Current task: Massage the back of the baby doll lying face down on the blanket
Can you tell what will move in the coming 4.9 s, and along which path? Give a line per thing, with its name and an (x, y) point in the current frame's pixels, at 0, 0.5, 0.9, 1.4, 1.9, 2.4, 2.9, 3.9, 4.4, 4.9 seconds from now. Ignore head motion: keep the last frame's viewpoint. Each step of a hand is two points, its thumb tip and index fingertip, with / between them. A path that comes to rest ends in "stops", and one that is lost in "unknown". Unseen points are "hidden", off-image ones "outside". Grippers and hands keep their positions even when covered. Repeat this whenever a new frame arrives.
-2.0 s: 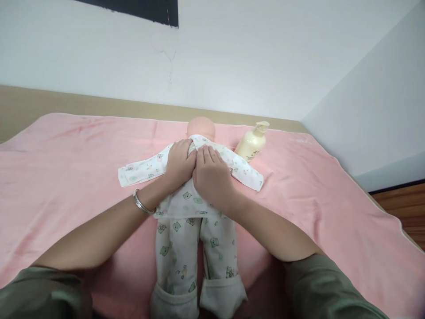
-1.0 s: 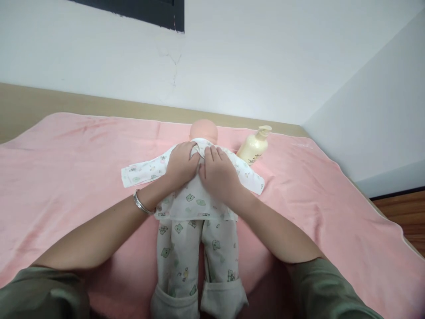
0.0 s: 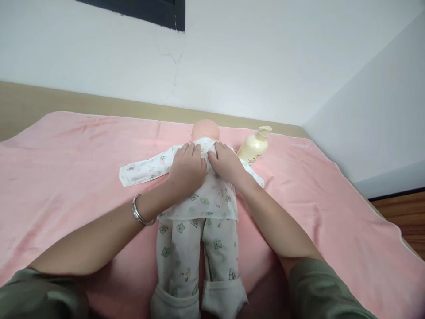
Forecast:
left hand: (201, 157)/(201, 153) (197, 153)/(198, 160) (197, 155)/(197, 161) (197, 151)/(199, 151) (197, 152)/(199, 148) (197, 153)/(199, 149) (203, 159)/(202, 157) (195, 151)/(196, 156) (196, 155)/(198, 158) (196, 151)/(199, 148)
right hand: (210, 151)/(209, 149) (207, 164)/(200, 157) (204, 162)/(204, 149) (206, 152)/(205, 142) (205, 154)/(205, 142) (204, 157)/(205, 143) (207, 151)/(211, 142) (203, 160)/(207, 146) (207, 152)/(208, 148) (206, 152)/(207, 140)

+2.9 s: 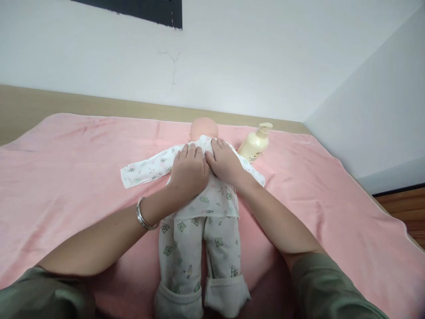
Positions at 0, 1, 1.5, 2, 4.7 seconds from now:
baby doll in white printed pajamas: (201, 195) (200, 195) (200, 195) (200, 194) (212, 196)
left hand: (203, 158)/(202, 156) (195, 150)/(196, 155) (196, 154)/(198, 157) (196, 150)/(198, 147) (220, 117)/(228, 119)
right hand: (207, 149)/(211, 140) (203, 159)/(207, 145) (207, 151)/(208, 147) (206, 151)/(207, 138) unknown

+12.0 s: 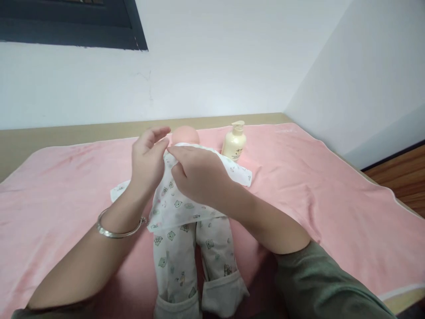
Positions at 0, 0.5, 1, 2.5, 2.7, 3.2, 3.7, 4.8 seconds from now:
left hand: (167, 140)/(170, 130) (173, 153)/(179, 148) (172, 156)/(178, 151) (173, 158)/(179, 150) (173, 158)/(179, 152) (185, 165)/(186, 153) (181, 164)/(181, 152) (177, 156)/(180, 160)
right hand: (183, 164)/(174, 167) (181, 160)/(176, 148) (181, 171)/(177, 156) (185, 161)/(187, 146) (178, 180)/(176, 159) (189, 157)/(192, 147) (188, 155)/(190, 143) (183, 172)/(182, 156)

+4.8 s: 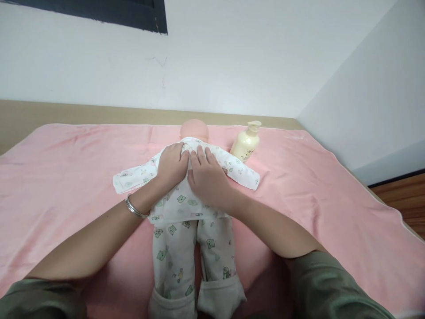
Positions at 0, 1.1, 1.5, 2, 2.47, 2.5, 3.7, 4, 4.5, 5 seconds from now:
left hand: (185, 149)/(187, 154) (188, 151)/(187, 142) (194, 159)/(193, 149) (189, 152)/(188, 157) (186, 148)/(186, 156) (186, 148)/(186, 155) (186, 151)/(186, 153) (186, 151)/(185, 155) (195, 159)/(195, 146) (194, 160)/(195, 148)
right hand: (190, 167)/(191, 149) (195, 158)/(198, 156) (199, 146)/(203, 143) (195, 156)/(195, 146) (187, 172)/(186, 155) (187, 173)/(184, 156) (197, 152)/(199, 141) (196, 151)/(197, 139) (198, 153)/(197, 139) (197, 152)/(202, 138)

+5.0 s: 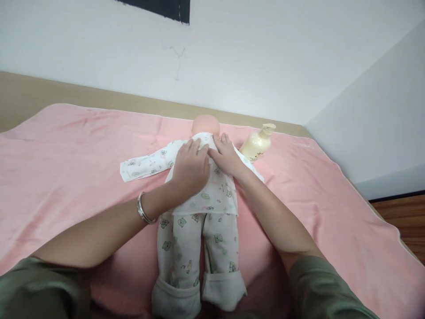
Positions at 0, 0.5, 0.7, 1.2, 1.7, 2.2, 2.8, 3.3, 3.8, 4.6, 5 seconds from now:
left hand: (205, 156)/(206, 144) (198, 148)/(202, 141) (202, 154)/(206, 146) (204, 157)/(204, 151) (196, 145)/(194, 150) (197, 145)/(196, 147) (193, 146)/(195, 151) (202, 154)/(199, 141) (201, 152)/(201, 152) (198, 150)/(200, 150) (195, 145)/(196, 147)
right hand: (208, 148)/(213, 134) (204, 155)/(205, 141) (208, 148)/(213, 137) (211, 148)/(214, 136) (203, 156)/(202, 143) (205, 149)/(209, 136) (200, 163)/(196, 150) (208, 148)/(211, 139) (208, 146)/(209, 140) (209, 145)/(209, 139) (201, 159)/(198, 147)

